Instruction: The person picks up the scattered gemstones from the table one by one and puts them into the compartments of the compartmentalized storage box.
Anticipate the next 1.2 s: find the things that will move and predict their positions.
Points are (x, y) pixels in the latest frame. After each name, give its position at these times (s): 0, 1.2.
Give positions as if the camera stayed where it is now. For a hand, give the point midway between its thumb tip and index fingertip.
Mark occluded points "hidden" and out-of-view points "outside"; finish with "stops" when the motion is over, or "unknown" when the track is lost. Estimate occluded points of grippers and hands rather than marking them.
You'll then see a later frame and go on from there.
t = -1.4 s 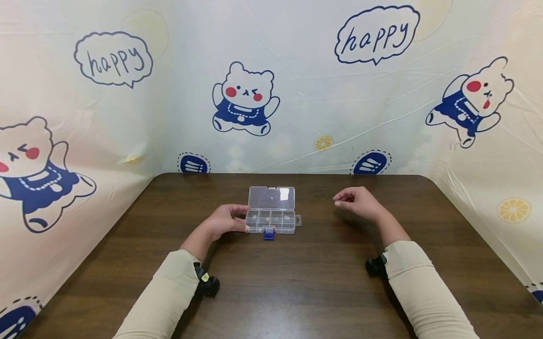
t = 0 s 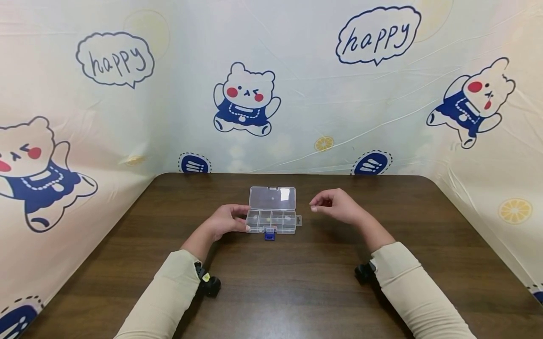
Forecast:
small gemstone: (311, 206) (291, 214)
right hand: (304, 209) (286, 219)

